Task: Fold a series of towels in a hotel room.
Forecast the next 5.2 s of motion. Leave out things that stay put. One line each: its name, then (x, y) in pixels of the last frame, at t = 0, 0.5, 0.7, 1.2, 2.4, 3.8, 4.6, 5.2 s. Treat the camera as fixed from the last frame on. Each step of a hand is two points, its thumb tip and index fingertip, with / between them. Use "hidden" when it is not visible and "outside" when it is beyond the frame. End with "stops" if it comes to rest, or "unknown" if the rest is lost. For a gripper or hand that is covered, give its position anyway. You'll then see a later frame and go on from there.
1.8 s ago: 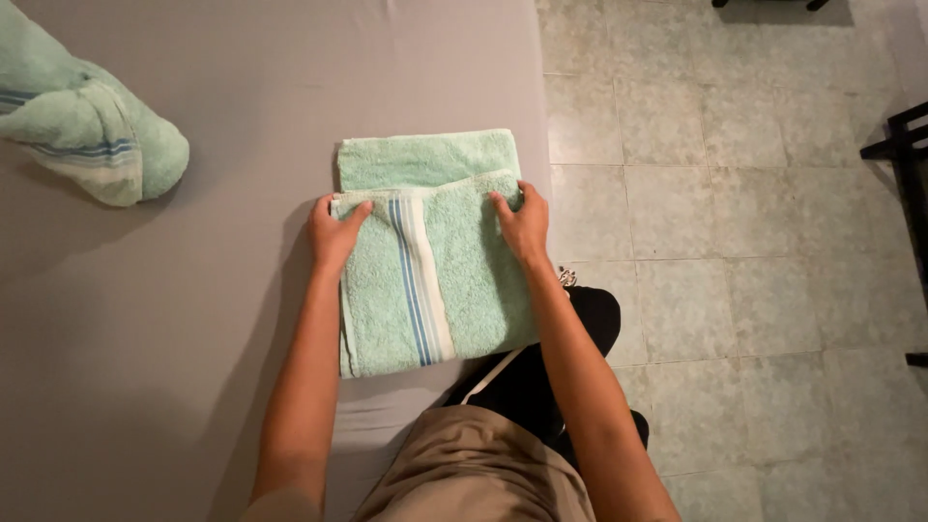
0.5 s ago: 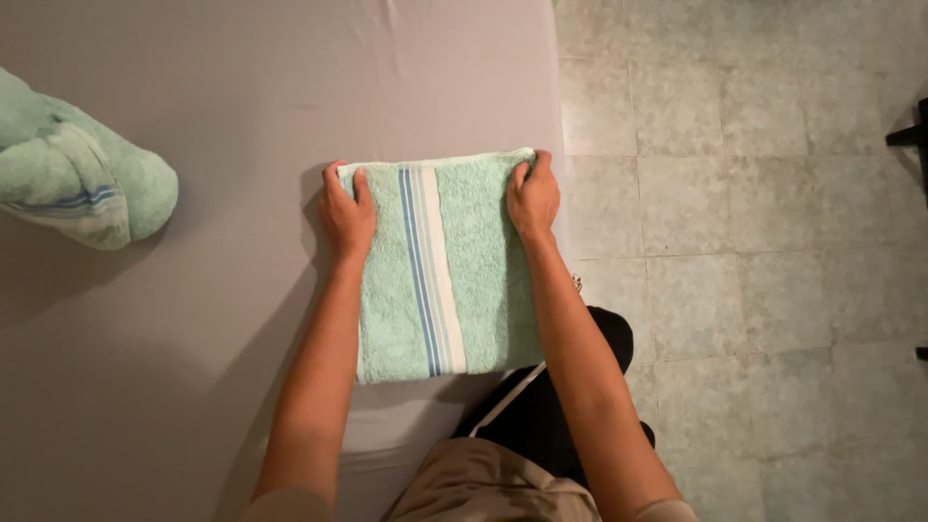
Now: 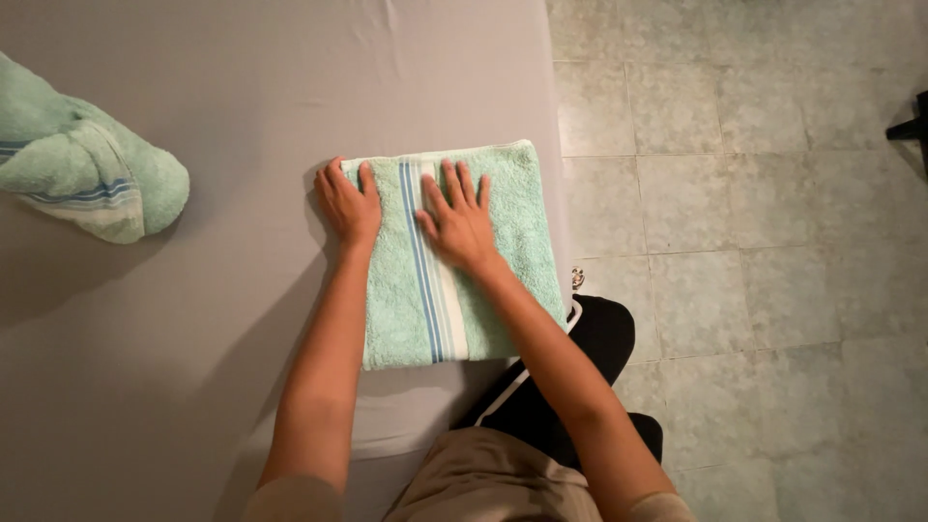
mint green towel with blue and white stripes: (452, 258) (443, 257) (448, 247) (449, 215) (444, 229) (468, 219) (464, 212) (471, 275)
left hand: (365, 167)/(343, 161) (362, 164)/(339, 158) (372, 151)/(348, 142) (445, 251)/(427, 211) (442, 207)/(407, 167) (447, 161)/(437, 128) (424, 248)/(373, 217) (419, 259)/(394, 270)
right hand: (417, 206)/(425, 171) (490, 210)/(523, 184) (507, 252)/(539, 229) (519, 265)/(541, 240) (531, 283)/(538, 252) (528, 227)/(558, 199) (533, 256)/(560, 244) (546, 279)/(561, 276)

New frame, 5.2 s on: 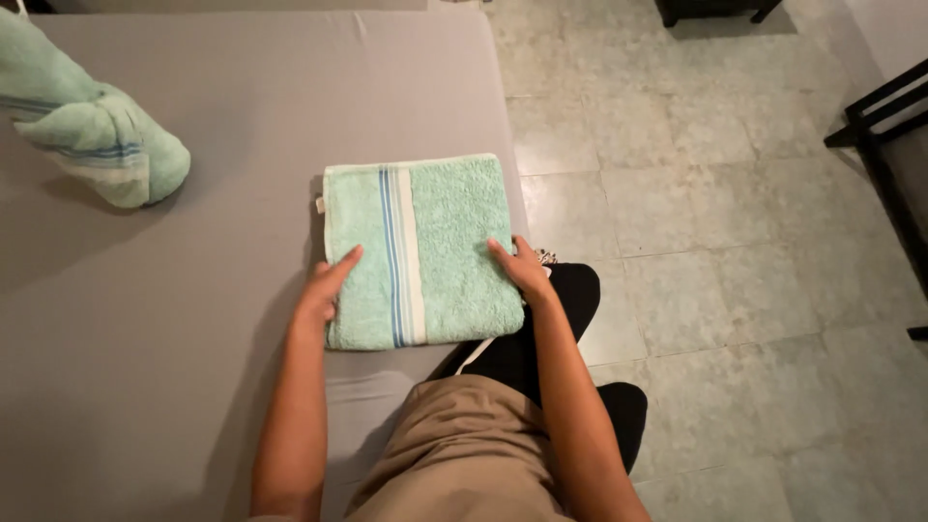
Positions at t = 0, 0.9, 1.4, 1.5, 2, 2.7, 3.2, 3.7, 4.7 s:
mint green towel with blue and white stripes: (420, 252) (574, 431) outside outside outside (876, 483) outside outside outside
left hand: (369, 244)/(352, 265) (502, 394)/(487, 349) outside/(579, 494) outside/(590, 512) outside/(656, 515) (827, 404)/(805, 382) (854, 289)/(835, 269) (924, 249)/(898, 256) outside
right hand: (486, 239)/(501, 237) (665, 438)/(669, 415) outside outside outside outside/(918, 519) outside outside outside

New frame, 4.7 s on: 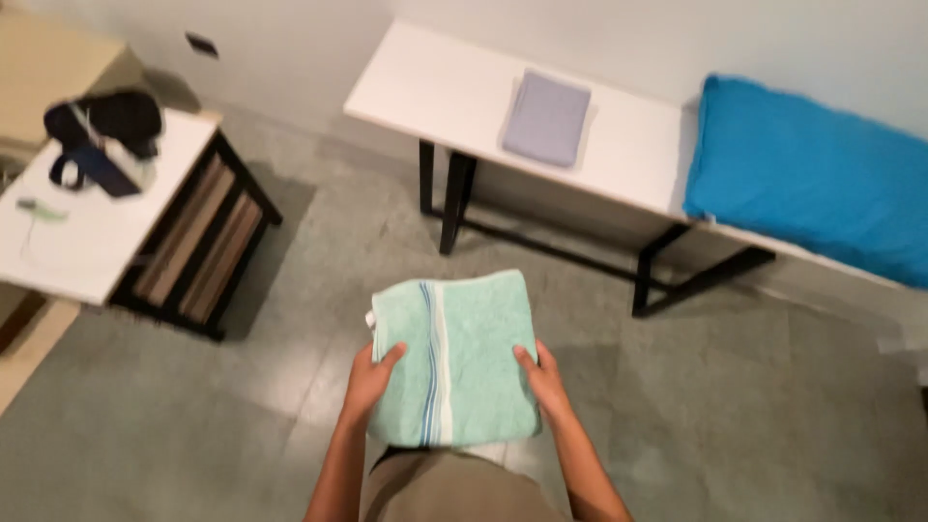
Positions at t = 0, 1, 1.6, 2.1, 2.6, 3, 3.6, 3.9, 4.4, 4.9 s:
mint green towel with blue and white stripes: (454, 362) (419, 156) (423, 76) (427, 108) (426, 85) (426, 85) (426, 85) hidden hidden hidden
left hand: (408, 338)/(405, 344) (382, 144)/(377, 151) (377, 57)/(372, 58) (384, 139)/(363, 131) (380, 133)/(366, 109) (416, 164)/(420, 141) (489, 278)/(516, 262) (532, 422)/(572, 415) outside outside
right hand: (515, 341)/(523, 331) (475, 166)/(483, 166) (482, 104)/(492, 108) (465, 143)/(485, 157) (445, 166)/(469, 159) (450, 213)/(476, 207) (492, 334)/(521, 341) (523, 465)/(554, 487) outside outside

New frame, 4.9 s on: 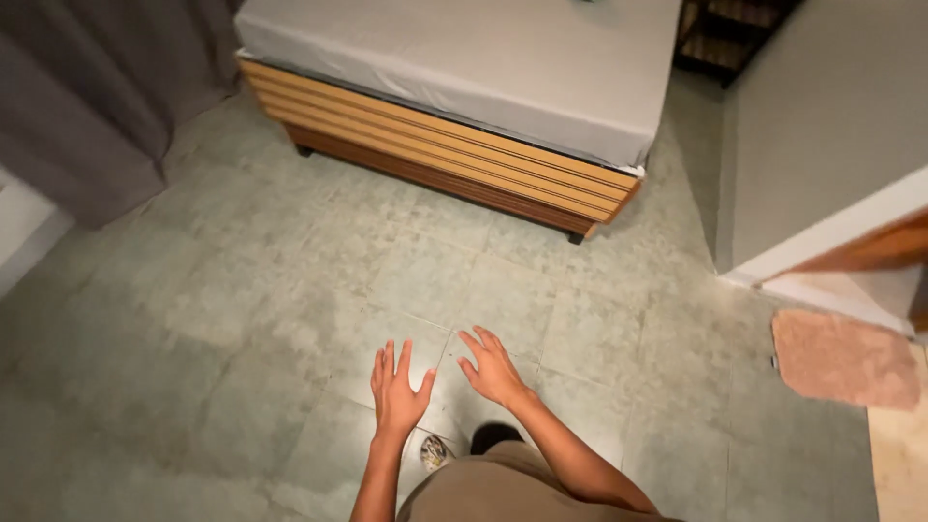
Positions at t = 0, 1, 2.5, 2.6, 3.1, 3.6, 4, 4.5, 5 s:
pale green towel with blue and white stripes: hidden outside outside outside outside outside (638, 23) (612, 122) (562, 155)
left hand: (432, 376)/(408, 344) (452, 281)/(440, 249) (483, 195)/(483, 162) (485, 189)/(485, 156) (483, 220)/(488, 169) (484, 222)/(489, 172) (486, 215)/(487, 169) (500, 206)/(496, 169) (502, 203)/(494, 179)
right hand: (461, 362)/(461, 335) (502, 272)/(510, 252) (550, 203)/(564, 198) (564, 186)/(574, 183) (675, 65)/(665, 97) (665, 83)/(657, 104) (635, 129)/(635, 139) (564, 219)/(573, 229) (469, 243)/(485, 242)

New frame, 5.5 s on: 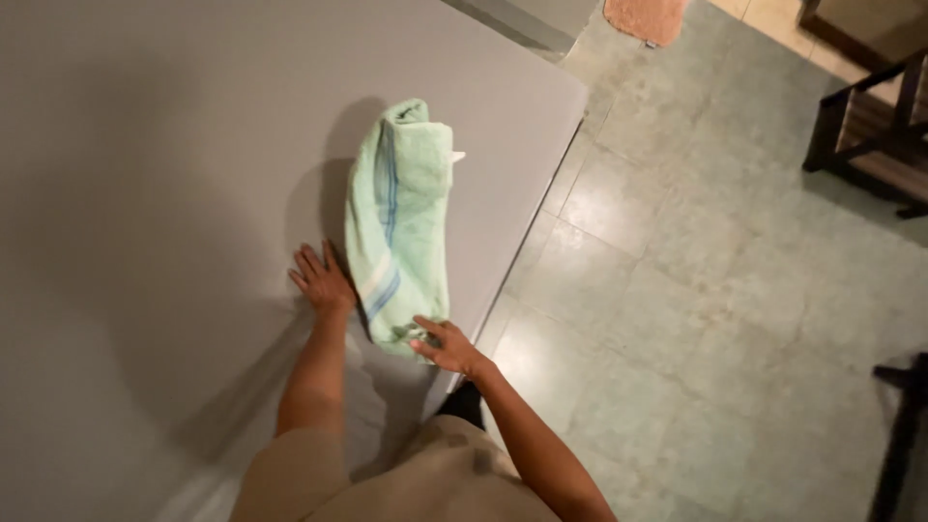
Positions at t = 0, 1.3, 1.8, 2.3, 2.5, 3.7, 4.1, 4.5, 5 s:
pale green towel with blue and white stripes: (402, 225) (484, 174) (563, 150) (580, 125) (580, 124) (589, 172) (611, 164) (617, 156) (592, 161)
left hand: (341, 282)/(323, 242) (429, 191)/(424, 195) (507, 133)/(481, 131) (508, 162)/(504, 159) (523, 162)/(520, 140) (668, 133)/(697, 113) (646, 62)/(622, 38) (601, 103)/(600, 64) (571, 162)/(562, 138)
right hand: (410, 343)/(414, 317) (486, 263)/(499, 260) (537, 262)/(533, 261) (670, 121)/(714, 106) (657, 127)/(673, 135) (719, 217)/(721, 222) (712, 230)/(713, 235) (716, 231)/(717, 235) (693, 174)/(703, 184)

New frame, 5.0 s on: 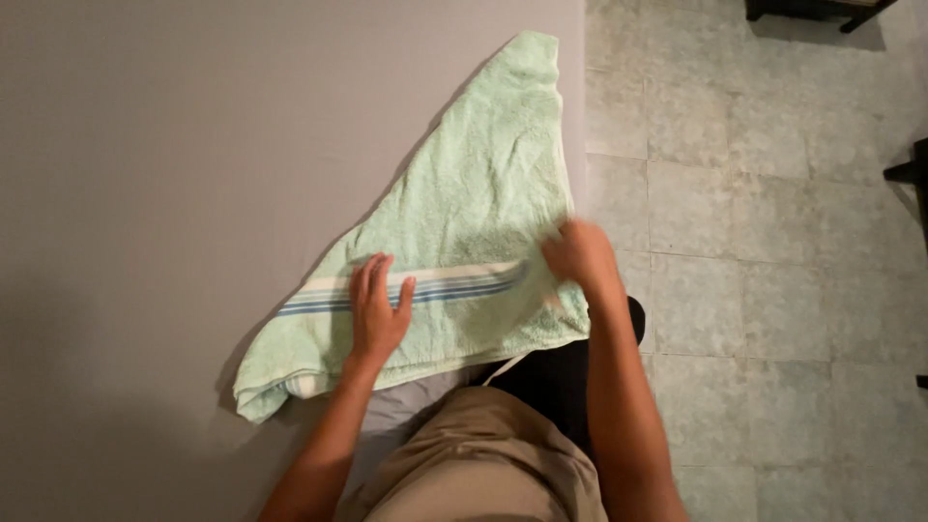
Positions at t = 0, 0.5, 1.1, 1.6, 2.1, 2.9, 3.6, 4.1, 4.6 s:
pale green towel with blue and white stripes: (442, 254) (399, 234) (408, 232) (396, 232) (425, 229) (450, 313) (516, 139) (488, 145) (483, 155)
left hand: (408, 279)/(390, 259) (256, 263)/(204, 251) (298, 185)/(264, 186) (234, 227)/(220, 244) (286, 276)/(282, 276) (218, 269)/(236, 250) outside (251, 53)/(236, 27) (324, 213)/(313, 213)
right hand: (542, 243)/(558, 245) (445, 188)/(454, 142) (550, 282)/(577, 279) (559, 311)/(574, 311) (589, 289)/(597, 281) (728, 362)/(727, 351) (886, 137)/(877, 141) (785, 232)/(784, 235) (619, 285)/(622, 283)

